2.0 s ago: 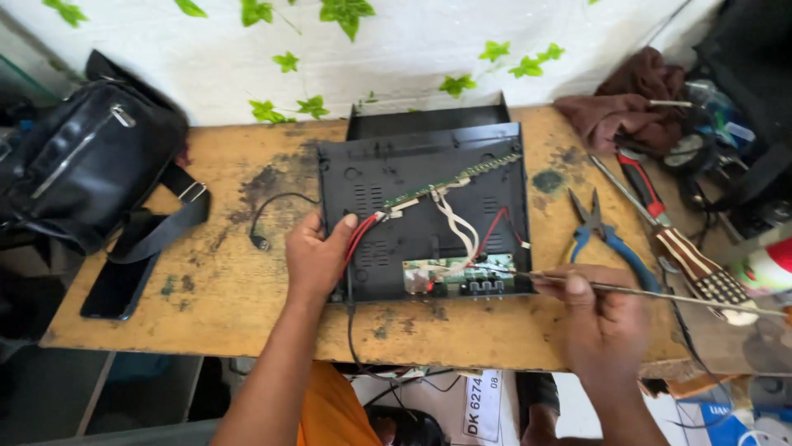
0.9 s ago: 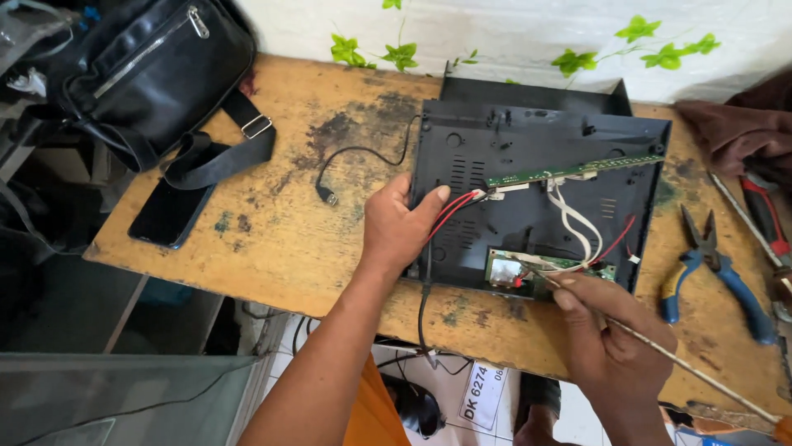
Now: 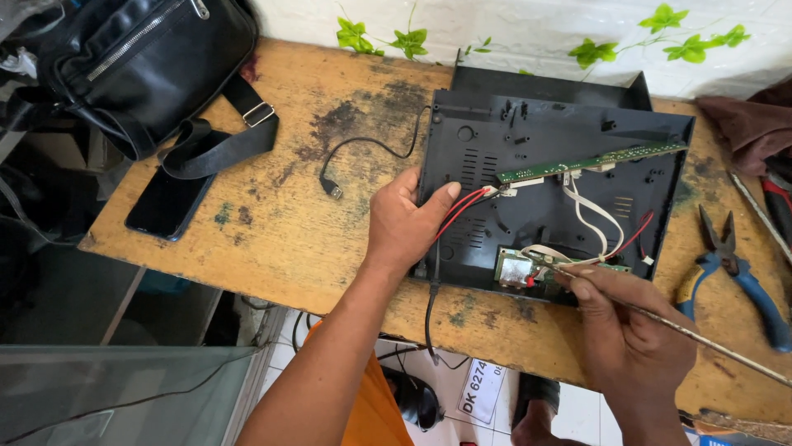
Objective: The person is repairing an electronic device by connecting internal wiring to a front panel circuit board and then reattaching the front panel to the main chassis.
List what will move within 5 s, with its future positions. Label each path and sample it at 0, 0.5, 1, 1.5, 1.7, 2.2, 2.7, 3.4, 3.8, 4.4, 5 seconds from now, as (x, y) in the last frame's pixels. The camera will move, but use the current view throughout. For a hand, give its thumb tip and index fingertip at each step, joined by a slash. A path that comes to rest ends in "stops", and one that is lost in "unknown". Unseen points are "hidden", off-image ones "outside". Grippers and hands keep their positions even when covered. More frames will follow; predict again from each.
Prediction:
long screwdriver with orange handle: (681, 330) (689, 327) (682, 337) (650, 346) (647, 345) (664, 351) (654, 360) (674, 356) (725, 329) (739, 353) (727, 356)
red wire with white connector: (459, 207) (459, 207) (459, 207) (459, 207) (459, 207) (459, 207) (459, 207) (459, 207) (459, 207) (477, 195) (440, 221)
left hand: (455, 185)/(450, 169) (454, 185)/(450, 174) (454, 185)/(447, 165) (454, 185)/(450, 170) (455, 184)/(451, 170) (455, 184)/(448, 167) (455, 184)/(450, 171) (455, 184)/(452, 173) (452, 185)/(419, 142) (464, 188)/(469, 163) (467, 197)/(465, 166)
right hand: (580, 284)/(583, 276) (598, 286)/(591, 277) (593, 292)/(591, 289) (578, 308)/(572, 304) (571, 307)/(568, 301) (587, 307)/(580, 302) (592, 314)/(586, 308) (604, 308)/(594, 297) (674, 292)/(653, 283) (672, 299)/(654, 292) (659, 304)/(652, 294)

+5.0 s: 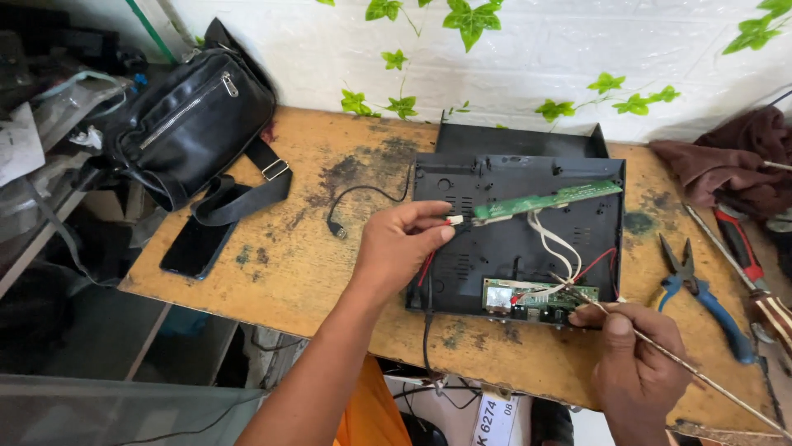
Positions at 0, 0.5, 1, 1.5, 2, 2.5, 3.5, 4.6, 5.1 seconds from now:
long screwdriver with orange handle: (678, 361) (672, 371) (660, 374) (702, 396) (723, 427) (749, 438) outside outside outside
black chassis base with circuit boards: (516, 242) (518, 242) (518, 242) (519, 243) (520, 244) (522, 242) (520, 243) (516, 328) (517, 308)
red wire with white connector: (431, 254) (413, 261) (409, 264) (437, 246) (437, 246) (437, 246) (430, 227) (419, 290) (432, 268)
left hand: (450, 232)/(448, 206) (407, 241)/(411, 231) (400, 250)/(395, 225) (413, 299)/(412, 244) (417, 319)/(421, 295) (423, 280)/(422, 245) (443, 231)/(436, 207) (435, 296)/(428, 269) (446, 272)/(441, 252)
right hand: (619, 318)/(614, 310) (618, 317)/(613, 311) (613, 318)/(607, 309) (611, 314)/(606, 307) (612, 318)/(601, 314) (610, 318)/(600, 314) (625, 324)/(611, 315) (653, 408)/(633, 396) (630, 368)/(612, 359)

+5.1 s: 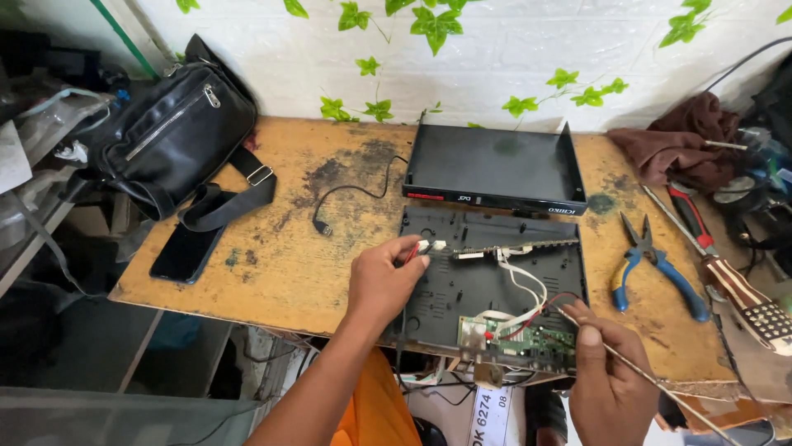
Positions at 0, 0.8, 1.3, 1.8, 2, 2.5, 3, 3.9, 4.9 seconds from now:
long screwdriver with orange handle: (668, 394) (638, 213) (572, 243) (544, 253) stops
black cover with front panel: (494, 167) (494, 167) (494, 167) (494, 167) (493, 167) (491, 161) (490, 171) (474, 167) (481, 153)
red wire with white connector: (411, 255) (407, 241) (404, 241) (405, 242) (405, 243) (403, 241) (401, 240) (386, 246) (388, 261)
left hand: (424, 257)/(419, 241) (417, 242)/(416, 227) (412, 240)/(413, 226) (413, 240)/(414, 225) (412, 240)/(413, 226) (411, 240)/(411, 224) (409, 238)/(409, 223) (405, 236)/(400, 231) (393, 226)/(384, 231)
right hand: (591, 326)/(576, 321) (630, 272)/(621, 312) (596, 270)/(615, 294) (580, 228)/(574, 194) (567, 218)/(580, 204) (563, 198)/(587, 175) (564, 198)/(594, 176) (546, 224)/(567, 215) (546, 230)/(565, 229)

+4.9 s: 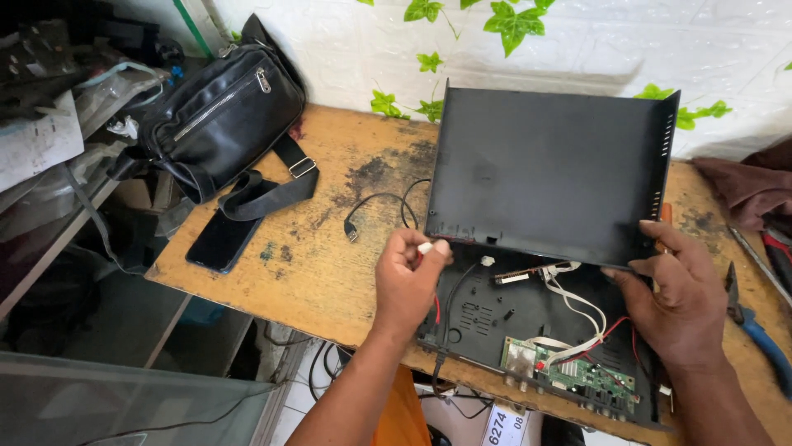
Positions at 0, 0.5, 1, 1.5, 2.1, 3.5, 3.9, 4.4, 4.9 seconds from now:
black cover with front panel: (551, 173) (560, 166) (567, 158) (585, 167) (604, 199) (604, 201) (601, 218) (589, 229) (578, 239)
red wire with white connector: (433, 282) (457, 284) (457, 284) (457, 284) (457, 284) (458, 258) (459, 251) (468, 247) (468, 248)
left hand: (442, 245)/(432, 248) (430, 231)/(428, 213) (429, 234)/(426, 212) (436, 232)/(433, 211) (449, 234)/(452, 209) (473, 248)/(474, 241) (468, 246)/(466, 237) (455, 241)/(455, 268) (453, 240)/(459, 256)
right hand: (615, 269)/(639, 272) (619, 268)/(636, 273) (624, 268)/(634, 256) (661, 254)/(741, 206) (647, 249)/(656, 249) (655, 250)/(666, 245) (648, 253)/(668, 237) (645, 253)/(660, 239) (640, 256)/(646, 251)

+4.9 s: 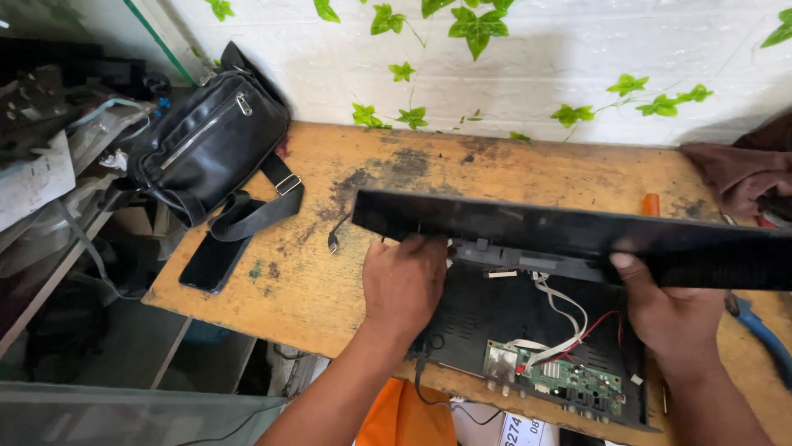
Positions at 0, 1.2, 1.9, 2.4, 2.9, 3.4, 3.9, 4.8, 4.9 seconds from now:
black cover with front panel: (551, 238) (561, 223) (545, 212) (551, 211) (530, 197) (526, 204) (522, 199) (528, 186) (527, 181)
red wire with white connector: (447, 254) (435, 289) (435, 289) (435, 289) (435, 289) (430, 292) (446, 301) stops
left hand: (431, 247)/(438, 262) (402, 252)/(409, 225) (421, 241)/(424, 205) (422, 237)/(423, 206) (422, 236)/(423, 210) (419, 237)/(422, 215) (417, 236)/(421, 210) stops
right hand: (621, 251)/(627, 246) (623, 246)/(641, 228) (617, 243)/(635, 218) (635, 250)/(639, 282) (557, 298)/(558, 277) (464, 278)/(435, 258) (482, 300)/(477, 283) (485, 302)/(486, 255) (485, 302)/(486, 259)

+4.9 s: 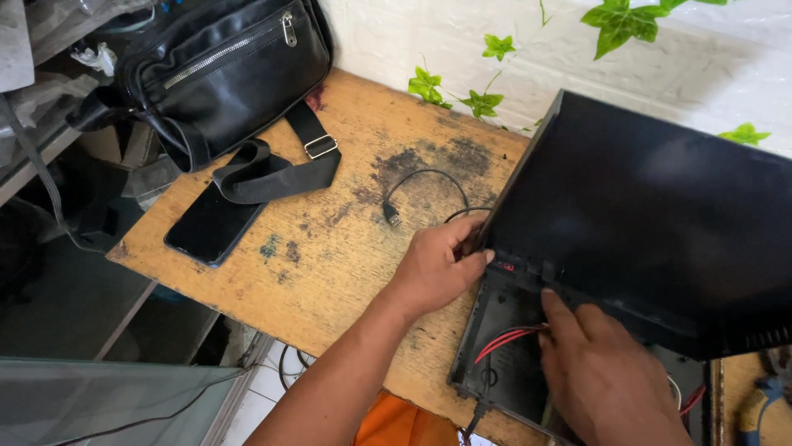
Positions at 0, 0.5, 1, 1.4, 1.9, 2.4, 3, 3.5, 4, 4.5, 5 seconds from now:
black cover with front panel: (650, 225) (649, 216) (650, 216) (651, 225) (653, 238) (661, 227) (656, 217) (658, 216) (659, 217) (664, 217) (661, 211)
red wire with white connector: (505, 336) (502, 332) (502, 332) (502, 330) (503, 329) (507, 330) (507, 330) (504, 330) (494, 335) (487, 339) (502, 324)
right hand: (544, 341)/(550, 292) (553, 339)/(543, 302) (535, 329)/(510, 267) (534, 324)/(498, 255) (541, 323)/(502, 255) (550, 326)/(505, 258) (553, 324)/(508, 263) (552, 333)/(518, 269) (537, 341)/(505, 300) (502, 334)/(502, 322) (591, 334)/(578, 305)

